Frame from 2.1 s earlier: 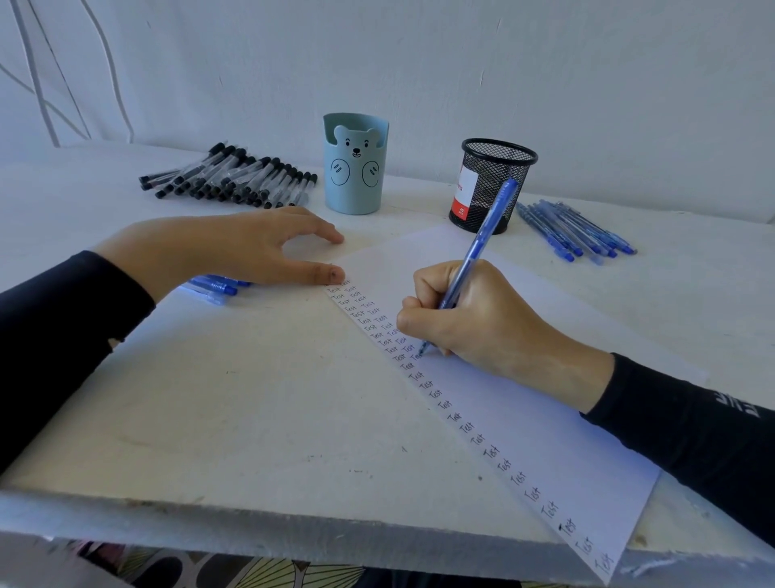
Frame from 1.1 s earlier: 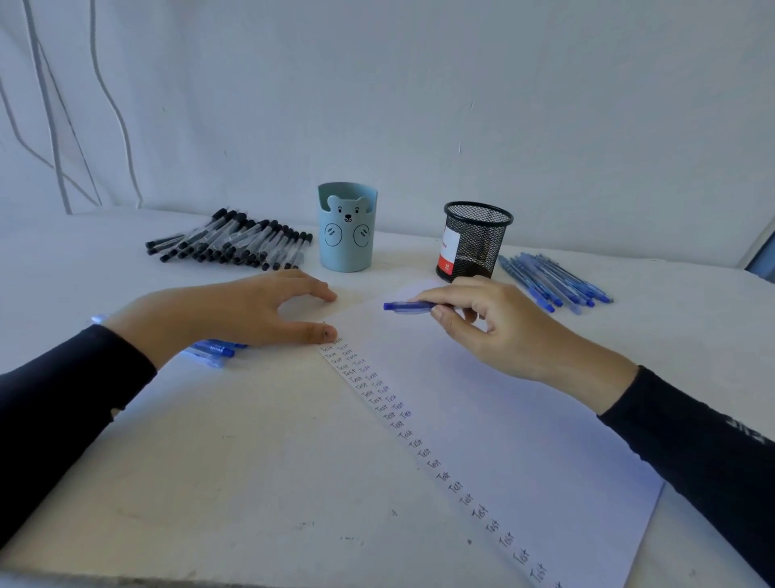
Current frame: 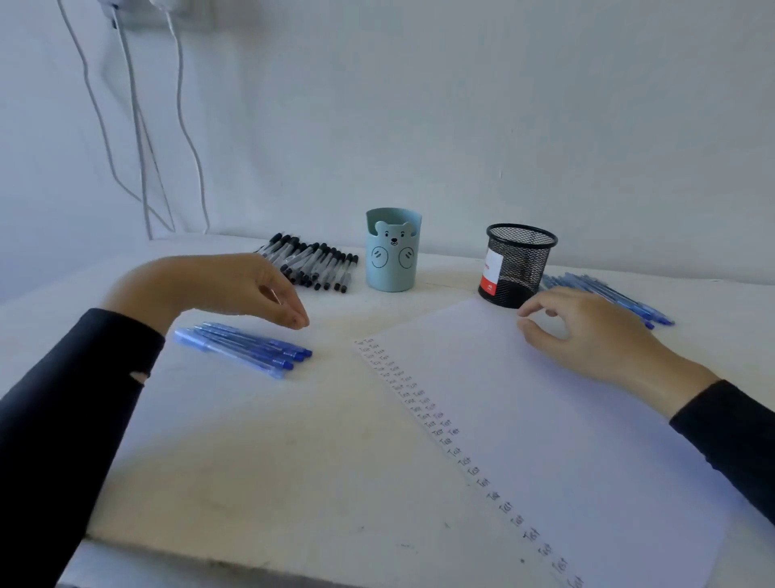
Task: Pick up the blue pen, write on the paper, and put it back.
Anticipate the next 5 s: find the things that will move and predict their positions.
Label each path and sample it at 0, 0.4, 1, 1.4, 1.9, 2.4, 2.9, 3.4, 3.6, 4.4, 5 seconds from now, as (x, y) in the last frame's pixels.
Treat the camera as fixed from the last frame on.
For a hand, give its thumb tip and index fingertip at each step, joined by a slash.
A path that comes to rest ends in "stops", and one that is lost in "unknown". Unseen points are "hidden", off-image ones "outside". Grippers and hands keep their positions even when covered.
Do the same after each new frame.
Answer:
blue retractable pen: (258, 338) (265, 330) (403, 358) (531, 318) (546, 341) (482, 347) (505, 355) (492, 348) stops
left hand: (307, 327)/(311, 327) (302, 328)/(304, 330) (387, 307)/(392, 310) (378, 328)/(380, 319) (382, 348)/(387, 321) (377, 347)/(383, 321) (376, 343)/(381, 321) stops
right hand: (523, 324)/(520, 320) (503, 332)/(490, 334) (444, 382)/(440, 366) (527, 253)/(509, 264) (505, 268)/(481, 285) (473, 294)/(424, 355) (430, 365)/(440, 370) (426, 380)/(469, 388) (426, 389)/(466, 394) (430, 386)/(469, 392) (434, 386)/(471, 391)

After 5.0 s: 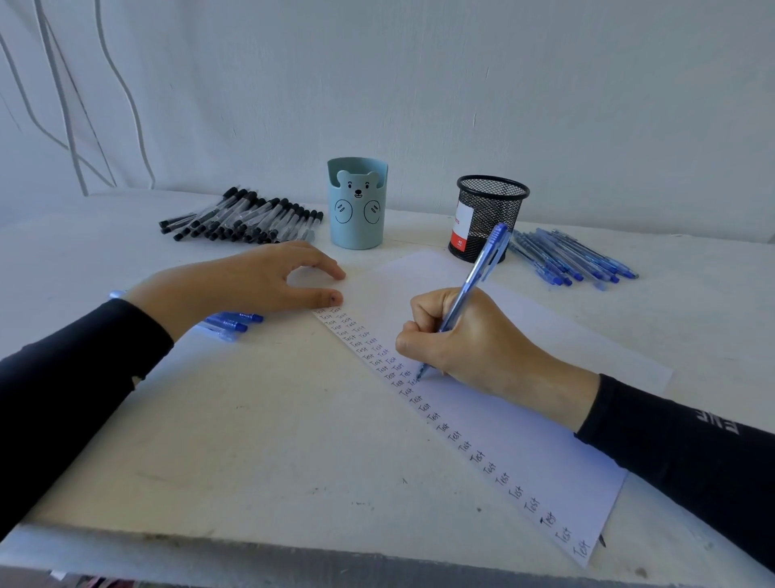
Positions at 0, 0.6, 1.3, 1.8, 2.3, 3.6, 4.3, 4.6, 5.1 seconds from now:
blue retractable pen: (461, 301) (469, 281) (572, 194) (541, 273) hidden hidden hidden hidden hidden
blue retractable pen: hidden hidden hidden (215, 306) (207, 294) (433, 274) (496, 269) (445, 277) (451, 304)
white sheet of paper: (496, 378) (496, 378) (496, 378) (496, 378) (496, 378) (496, 378) (477, 363) stops
left hand: (339, 298)/(349, 279) (340, 298)/(349, 279) (343, 297)/(349, 280) (315, 280)/(318, 279) (261, 296)/(260, 297) (328, 273)/(337, 273) (345, 292)/(359, 277) stops
right hand: (401, 343)/(439, 347) (444, 244)/(419, 262) (557, 214)/(566, 215) (521, 276)/(548, 300) (474, 278)/(472, 291) (462, 237)/(462, 238) (483, 217)/(432, 231) (429, 256)/(392, 281) (390, 323)/(432, 336)

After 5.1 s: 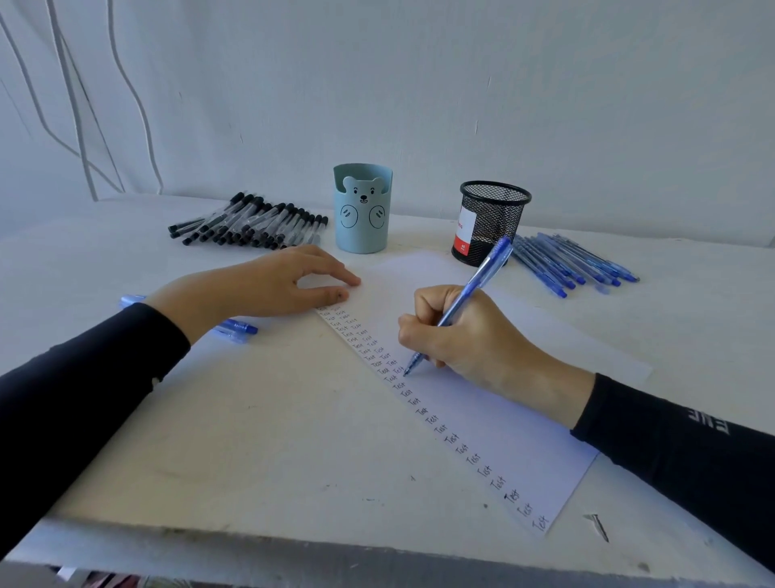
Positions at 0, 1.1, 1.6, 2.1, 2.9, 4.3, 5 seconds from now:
blue retractable pen: (457, 307) (458, 304) (458, 304) (471, 283) (583, 218) hidden hidden
blue retractable pen: (225, 323) (225, 323) (225, 323) (225, 323) hidden (439, 282) (514, 246)
left hand: (345, 296)/(363, 284) (345, 295)/(364, 283) (345, 296)/(364, 283) (347, 296)/(355, 286) (303, 291)/(306, 290) (359, 299)/(369, 288) (355, 297)/(364, 285)
right hand: (396, 325)/(438, 337) (399, 327)/(443, 336) (402, 327)/(444, 334) (455, 240)/(432, 256) (573, 222)/(581, 219) (427, 283)/(437, 295) (474, 206)/(443, 247)

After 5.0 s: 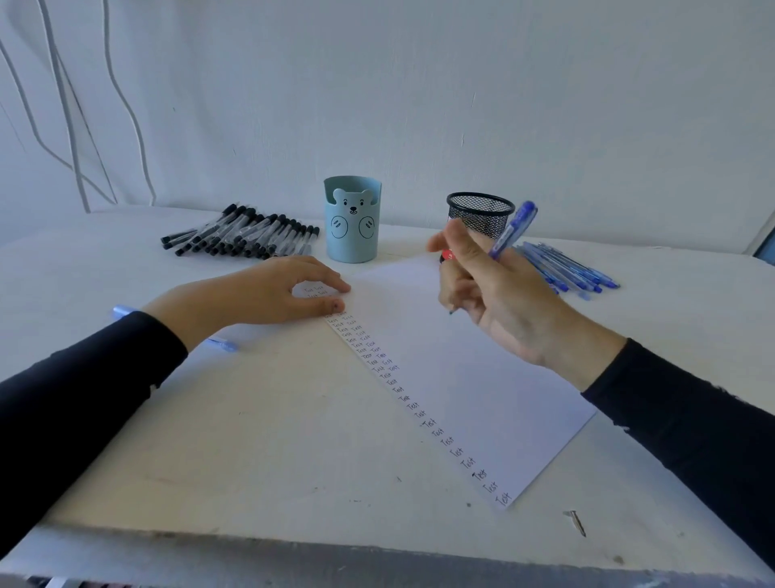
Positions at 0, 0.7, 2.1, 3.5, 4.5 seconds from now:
blue retractable pen: (494, 255) (443, 303) (447, 304) (458, 295) (515, 263)
light blue stick pen: (206, 339) (206, 339) (206, 339) (206, 339) (173, 330)
left hand: (344, 305)/(354, 293) (343, 308)/(352, 292) (342, 307)/(351, 291) (342, 309)/(351, 293) (212, 357)/(234, 335)
right hand: (454, 218)/(427, 256) (383, 326)/(425, 352) (390, 334)/(424, 355) (443, 263)/(437, 276) (515, 270)/(506, 260)

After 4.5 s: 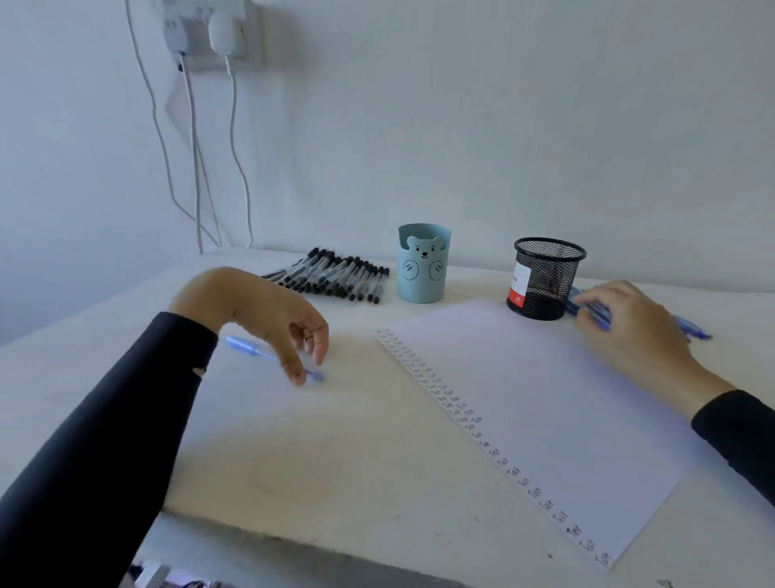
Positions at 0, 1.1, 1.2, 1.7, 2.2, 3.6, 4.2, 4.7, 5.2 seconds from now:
light blue stick pen: (274, 359) (514, 361) (533, 360) (540, 353) (546, 347) (519, 350) (528, 345) stops
translucent blue pen cap: (241, 346) (473, 353) (484, 347) (494, 343) (497, 345) (485, 344) stops
left hand: (301, 384)/(318, 366) (399, 320)/(407, 321) (403, 327)/(412, 330) (426, 343)/(430, 332) (424, 353)/(431, 334) (417, 349)/(425, 330) stops
right hand: (586, 316)/(576, 305) (514, 365)/(513, 357) (503, 363)/(499, 349) (506, 342)/(504, 347) (518, 336)/(526, 325) (454, 383)/(493, 396) (465, 377)/(503, 393) stops

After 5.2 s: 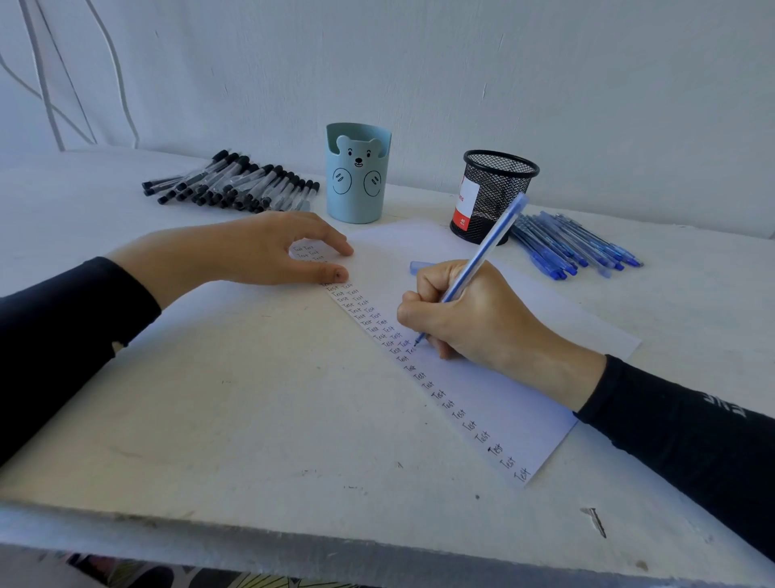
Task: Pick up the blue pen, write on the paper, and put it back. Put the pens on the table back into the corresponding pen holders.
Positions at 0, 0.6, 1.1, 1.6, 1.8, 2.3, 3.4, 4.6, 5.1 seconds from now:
light blue stick pen: (470, 269) (496, 258) (530, 258) (496, 281) (489, 281) (551, 210) hidden (590, 107) (480, 209)
translucent blue pen cap: (424, 268) (424, 268) (424, 268) (424, 268) (424, 268) (530, 180) hidden (672, 38) (489, 199)
white sheet of paper: (465, 330) (465, 330) (451, 342) (453, 337) (453, 337) (453, 337) (427, 333) stops
teal bear pen holder: (357, 173) (357, 173) (357, 173) (357, 173) (357, 173) (357, 173) (357, 173) (447, 227) (448, 227)
left hand: (345, 275)/(358, 254) (346, 275)/(357, 255) (332, 264)/(356, 251) (336, 262)/(359, 249) (335, 264)/(359, 249) (361, 248)/(363, 246) (369, 279)/(399, 248) (455, 254)/(433, 205) (456, 256)/(434, 207)
right hand: (397, 308)/(437, 322) (399, 266)/(436, 297) (505, 215)/(493, 198) (486, 272)/(460, 254) (467, 268)/(440, 237) (531, 162)/(526, 215) (478, 280)/(477, 263) (626, 72)/(625, 40) (576, 134)/(561, 122)

